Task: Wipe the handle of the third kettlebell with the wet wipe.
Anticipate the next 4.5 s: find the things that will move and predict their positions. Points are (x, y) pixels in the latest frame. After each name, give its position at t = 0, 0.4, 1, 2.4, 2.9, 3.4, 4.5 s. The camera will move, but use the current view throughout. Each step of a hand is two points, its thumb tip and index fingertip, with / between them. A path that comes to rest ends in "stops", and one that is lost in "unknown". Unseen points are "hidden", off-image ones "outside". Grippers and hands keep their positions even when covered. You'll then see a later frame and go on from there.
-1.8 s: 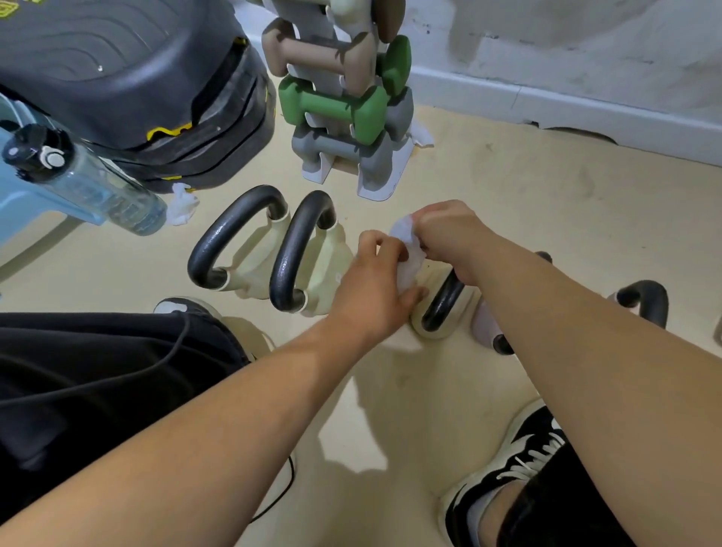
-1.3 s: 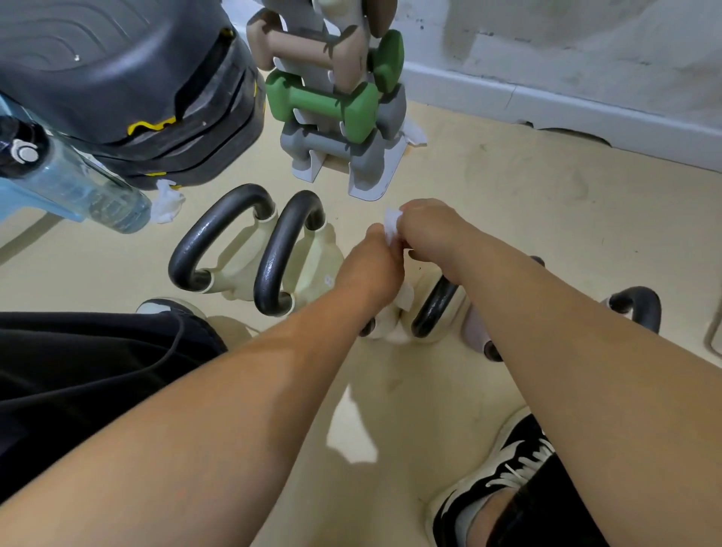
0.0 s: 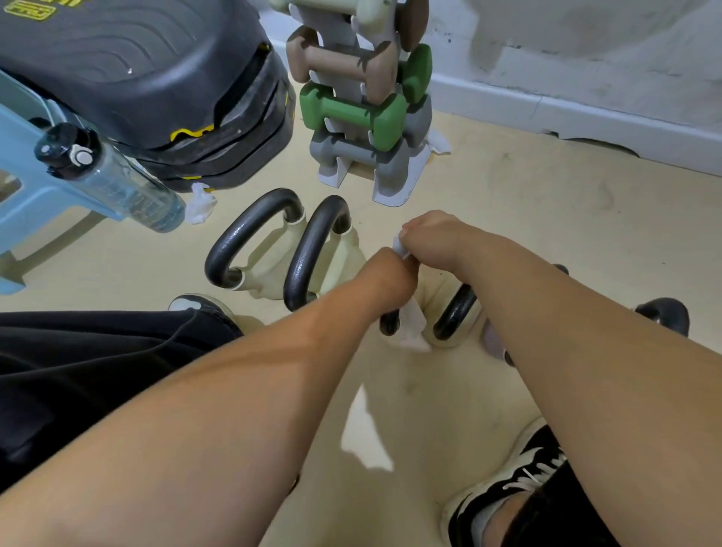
white wet wipe: (406, 282) (399, 307) (397, 311) (411, 275) (406, 283) (416, 271) hidden
left hand: (404, 263)/(399, 279) (403, 317)/(389, 304) (405, 311)/(394, 311) (401, 301)/(411, 257) (404, 286)/(402, 279) (395, 241)/(410, 235) (378, 302)/(393, 297)
right hand: (407, 246)/(401, 249) (412, 236)/(412, 245) (409, 241)/(405, 249) (432, 218)/(451, 218) (423, 236)/(423, 240) (403, 208)/(391, 235) (386, 229)/(383, 231)

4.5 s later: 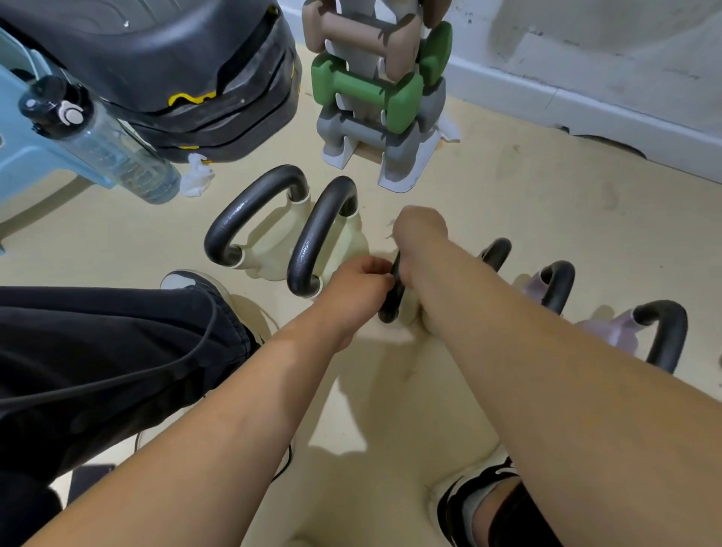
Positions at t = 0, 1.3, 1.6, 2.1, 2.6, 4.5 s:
left hand: (386, 289)/(400, 285) (347, 271)/(358, 271) (347, 271)/(357, 269) (341, 274)/(345, 273) (361, 279)/(367, 285) (416, 240)/(412, 230)
right hand: (397, 215)/(394, 216) (404, 230)/(398, 241) (400, 254)/(396, 271) (401, 241)/(397, 241) (373, 356)/(382, 374) (432, 202)/(426, 225)

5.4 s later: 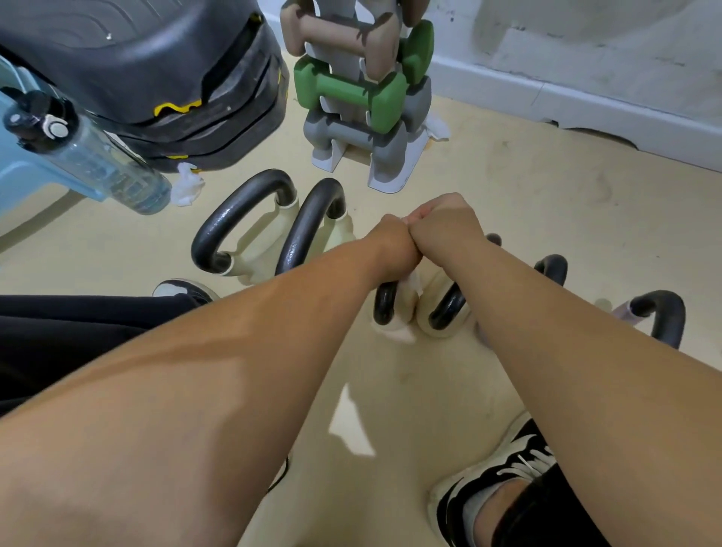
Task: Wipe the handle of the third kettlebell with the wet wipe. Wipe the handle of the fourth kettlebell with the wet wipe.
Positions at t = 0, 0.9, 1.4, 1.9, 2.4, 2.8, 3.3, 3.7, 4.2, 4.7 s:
white wet wipe: (413, 277) (403, 226) (398, 228) (392, 282) (413, 308) (486, 301) (489, 225) (472, 222) (465, 255) (466, 298)
left hand: (407, 239)/(401, 236) (405, 255)/(407, 236) (408, 251)/(398, 248) (397, 292)/(394, 276) (403, 256)/(411, 259) (485, 272)/(483, 262) (440, 278)/(452, 279) (423, 286)/(434, 266) (404, 276)/(425, 269) (383, 290)/(401, 282)
right hand: (406, 217)/(412, 225) (407, 218)/(407, 227) (406, 204)/(400, 225) (431, 212)/(444, 237) (410, 229)/(408, 256) (490, 248)/(467, 263) (486, 257)/(478, 250) (472, 233)/(466, 240) (442, 284)/(447, 284) (421, 355)/(432, 337)

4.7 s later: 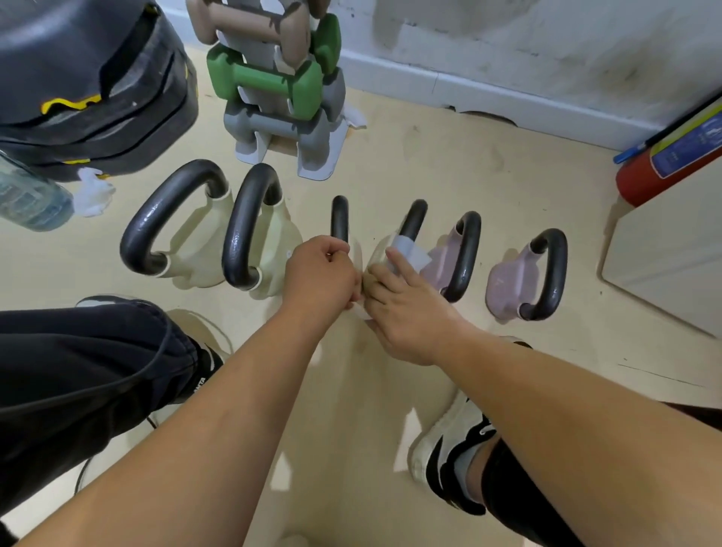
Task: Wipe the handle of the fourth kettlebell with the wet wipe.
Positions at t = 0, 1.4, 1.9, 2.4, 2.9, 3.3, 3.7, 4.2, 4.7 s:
white wet wipe: (406, 257) (403, 228) (403, 188) (405, 239) (392, 190) (406, 237) (405, 199) (400, 257) (352, 188)
left hand: (333, 257)/(349, 248) (355, 255)/(368, 248) (358, 254)/(374, 244) (349, 244)/(364, 233) (348, 235)/(363, 225) (348, 238)/(360, 229) (356, 241)/(370, 235) (397, 229)/(401, 245) (341, 168)/(342, 164)
right hand: (376, 314)/(382, 299) (374, 283)/(376, 268) (407, 190)/(409, 190) (395, 250)/(406, 245) (402, 210)/(398, 208) (374, 287)/(379, 290) (397, 222)/(404, 190) (411, 235)/(400, 237) (442, 203)/(431, 198)

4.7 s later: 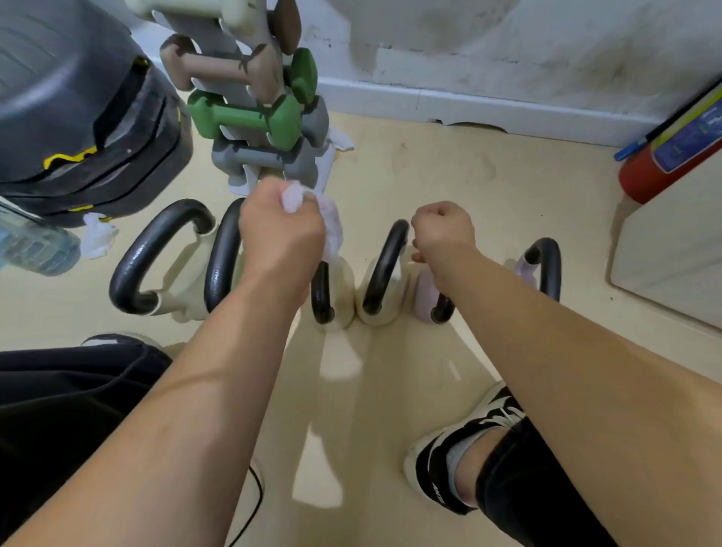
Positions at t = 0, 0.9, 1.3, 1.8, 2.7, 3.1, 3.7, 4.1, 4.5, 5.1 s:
white wet wipe: (318, 219) (406, 284) (399, 294) (394, 227) (428, 304) (458, 271) (463, 286) (468, 279) (456, 290) (455, 297)
left hand: (304, 201)/(306, 196) (397, 246)/(398, 249) (381, 238)/(393, 260) (391, 290)/(389, 258) (416, 251)/(415, 260) (495, 280)/(463, 261) (467, 230)/(457, 244) (466, 270)/(450, 246) (461, 238)/(440, 227) (459, 257)/(443, 238)
right hand: (421, 223)/(410, 218) (402, 210)/(404, 219) (398, 211)/(394, 220) (435, 177)/(429, 214) (458, 201)/(471, 216) (464, 225)/(461, 234) (466, 220)/(461, 229) (461, 223)/(460, 228) (465, 224)/(458, 231) (454, 222)/(450, 230)

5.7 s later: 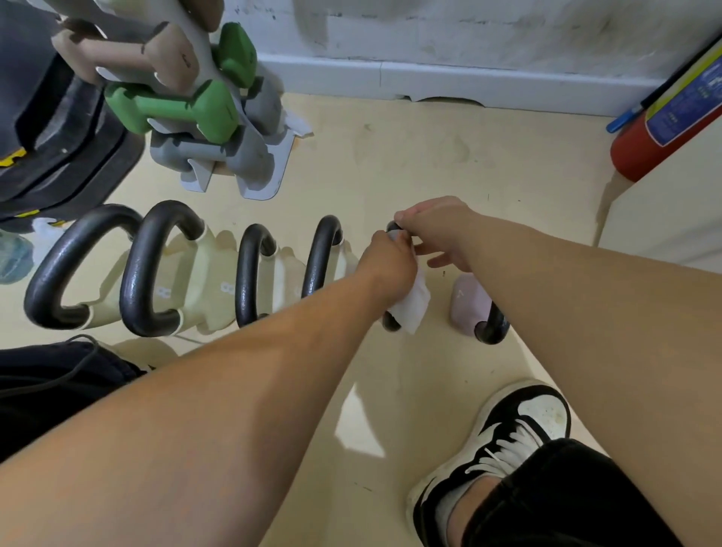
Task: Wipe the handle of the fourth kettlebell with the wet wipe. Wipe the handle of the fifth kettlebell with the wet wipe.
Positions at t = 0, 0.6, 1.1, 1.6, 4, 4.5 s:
white wet wipe: (411, 299) (414, 305) (411, 288) (407, 271) hidden (417, 252)
left hand: (398, 239)/(390, 247) (401, 249)/(378, 232) (410, 239)/(406, 235) (400, 284)/(385, 236) (367, 318)/(368, 284) (340, 353)/(362, 323)
right hand: (399, 220)/(394, 227) (401, 220)/(393, 227) (433, 211)/(414, 226) (426, 245)/(414, 255) (391, 226)/(393, 223) (389, 261)/(409, 245)

